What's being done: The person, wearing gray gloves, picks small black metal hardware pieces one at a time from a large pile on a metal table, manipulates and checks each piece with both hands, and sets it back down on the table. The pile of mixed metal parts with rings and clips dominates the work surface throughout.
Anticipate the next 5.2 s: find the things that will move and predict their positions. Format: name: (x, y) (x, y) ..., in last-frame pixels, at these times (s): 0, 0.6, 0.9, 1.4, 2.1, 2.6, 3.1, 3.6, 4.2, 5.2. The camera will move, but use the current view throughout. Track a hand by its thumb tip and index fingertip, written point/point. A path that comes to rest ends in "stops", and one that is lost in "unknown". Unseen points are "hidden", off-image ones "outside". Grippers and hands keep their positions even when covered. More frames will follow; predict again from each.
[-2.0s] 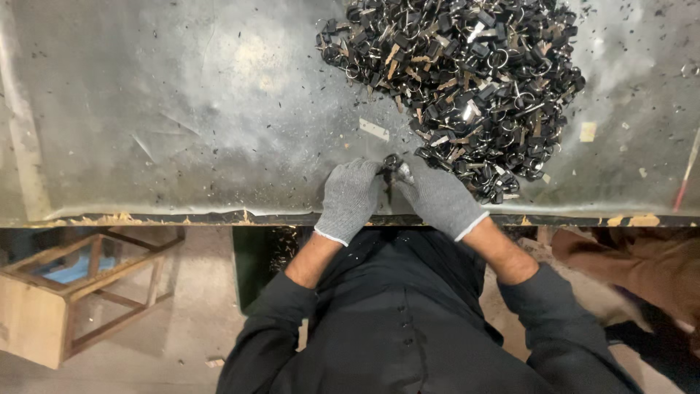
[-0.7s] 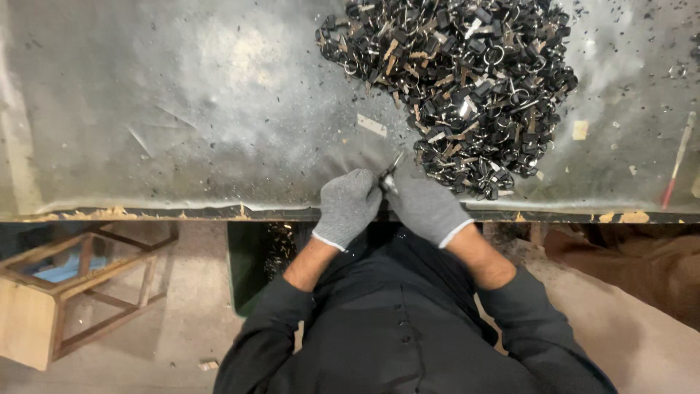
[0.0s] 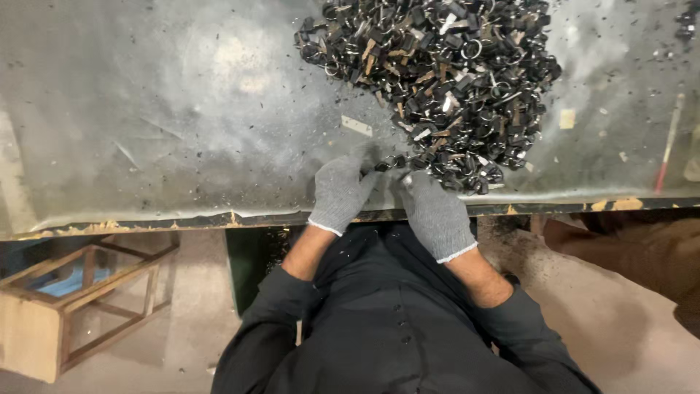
small metal trimming tool: (407, 180) (389, 172) (392, 173) (395, 162) (387, 182) (383, 207) (389, 195) (395, 184) (388, 177) hidden
left hand: (378, 176)/(374, 154) (373, 177)/(377, 167) (372, 180)/(376, 168) (373, 179)/(371, 153) (374, 186)/(370, 180) (377, 187)/(382, 172) (410, 182)/(404, 167) (369, 182)/(365, 164) (372, 184)/(371, 175) (374, 181)/(371, 173)
right hand: (403, 187)/(417, 182) (400, 176)/(407, 170) (398, 179)/(411, 168) (390, 179)/(397, 169) (395, 191)/(400, 168) (388, 221)/(397, 207) (402, 219)/(409, 206) (391, 195)/(407, 185) (388, 189)/(390, 168) (401, 174)/(402, 170)

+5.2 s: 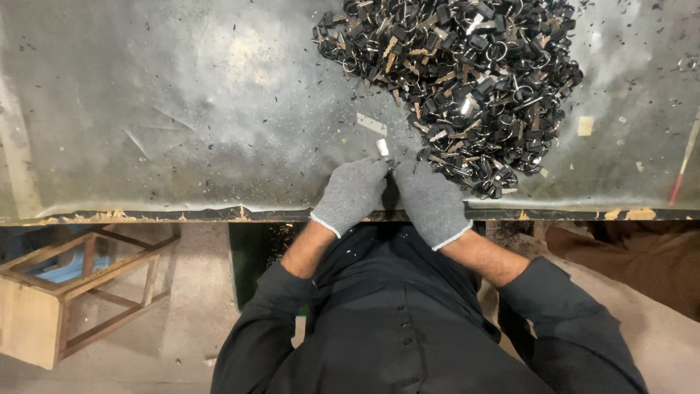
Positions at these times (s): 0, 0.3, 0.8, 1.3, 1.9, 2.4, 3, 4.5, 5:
left hand: (383, 181)/(380, 171) (386, 176)/(381, 170) (386, 177)/(381, 172) (383, 175)/(384, 167) (382, 179)/(385, 167) (382, 180)/(383, 167) (382, 171)/(374, 156) (376, 178)/(376, 167) (383, 183)/(379, 180)
right hand: (410, 174)/(412, 170) (417, 180)/(412, 156) (417, 185)/(418, 175) (412, 176)/(418, 171) (406, 182)/(413, 175) (404, 178)/(413, 168) (406, 182)/(412, 167) (398, 185)/(410, 152) (384, 189)/(391, 183)

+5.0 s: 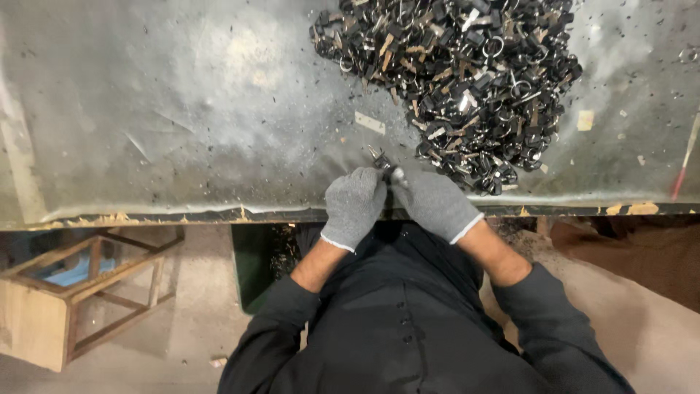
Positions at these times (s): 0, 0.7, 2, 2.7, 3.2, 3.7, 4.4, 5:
small metal trimming tool: (397, 174) (405, 192) (386, 200) (408, 176) (405, 175) (402, 174) (400, 175) (396, 185)
left hand: (383, 182)/(380, 179) (311, 193)/(311, 188) (401, 155)/(399, 149) (387, 182)/(385, 171) (387, 178)/(393, 168) (387, 179)/(389, 169) (382, 179)/(388, 155) (384, 189)/(382, 184)
right hand: (384, 188)/(391, 182) (403, 201)/(413, 190) (391, 216)/(401, 201) (402, 188)/(413, 171) (413, 183)/(418, 175) (412, 178)/(420, 171) (399, 185)/(406, 169) (411, 187)/(417, 188)

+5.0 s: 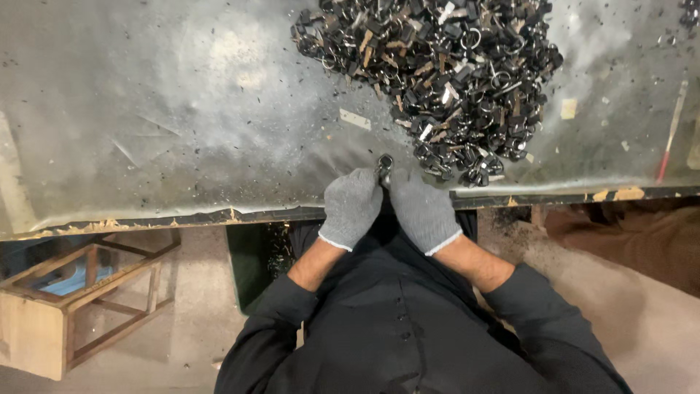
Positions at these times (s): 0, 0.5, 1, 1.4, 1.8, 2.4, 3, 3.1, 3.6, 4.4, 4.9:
small metal trimming tool: (386, 181) (393, 172) (387, 180) (393, 170) (373, 201) (391, 168) stops
left hand: (375, 185)/(373, 180) (379, 184)/(376, 178) (376, 186)/(375, 177) (381, 182)/(377, 176) (394, 162)/(419, 146) (378, 174)/(379, 163) (378, 174)/(378, 164) (379, 175)/(381, 163) (374, 176)/(375, 154) (381, 178)/(373, 179) (373, 180)/(365, 177)
right hand: (401, 183)/(407, 183) (393, 188)/(400, 166) (400, 186)/(408, 177) (395, 182)/(405, 171) (374, 213)/(384, 201) (404, 171)/(411, 143) (400, 173)/(412, 143) (397, 170)/(402, 146) (386, 183)/(387, 148) (401, 175)/(413, 165) (396, 180)/(407, 154)

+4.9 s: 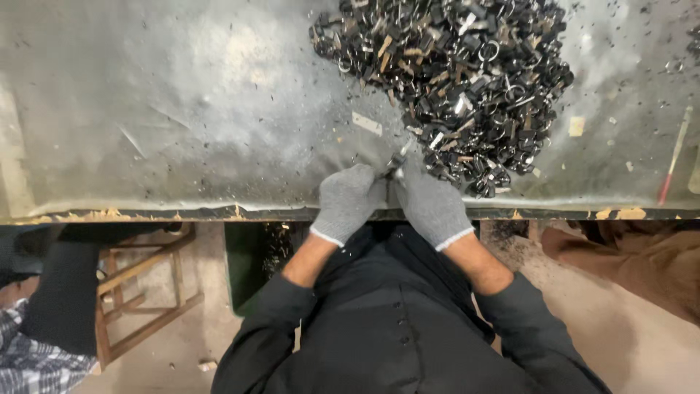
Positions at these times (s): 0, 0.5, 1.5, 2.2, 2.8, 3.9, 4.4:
small metal trimming tool: (399, 174) (397, 190) (401, 179) (405, 176) (409, 173) (395, 179) (401, 184)
left hand: (378, 186)/(370, 182) (422, 139)/(431, 117) (383, 178)/(382, 166) (384, 176)/(387, 164) (384, 180)/(384, 167) (380, 184)/(391, 164) (376, 185)/(374, 177)
right hand: (401, 187)/(413, 162) (398, 201)/(408, 189) (399, 192)/(408, 152) (415, 178)/(415, 170) (404, 187)/(411, 151) (411, 191)/(414, 173) (406, 195)/(416, 185)

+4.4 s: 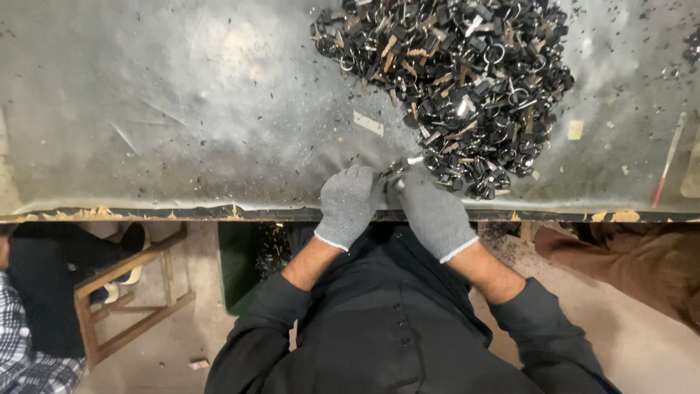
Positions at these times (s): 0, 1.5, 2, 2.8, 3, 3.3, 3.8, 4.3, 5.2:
small metal trimming tool: (399, 184) (398, 176) (402, 168) (400, 167) (391, 176) (392, 175) (394, 182) (403, 191) (399, 177)
left hand: (374, 184)/(372, 176) (380, 179)/(380, 166) (381, 179)/(380, 169) (378, 176)/(373, 145) (376, 179)/(387, 160) (374, 180)/(376, 167) (375, 188)/(375, 184) (319, 209)/(312, 203) (380, 177)/(378, 161)
right hand: (404, 195)/(413, 185) (402, 186)/(414, 173) (400, 187)/(402, 160) (399, 179)/(405, 160) (406, 184)/(409, 159) (395, 185)/(404, 168) (384, 201)/(395, 188) (401, 201)/(410, 179) (396, 191)/(405, 168)

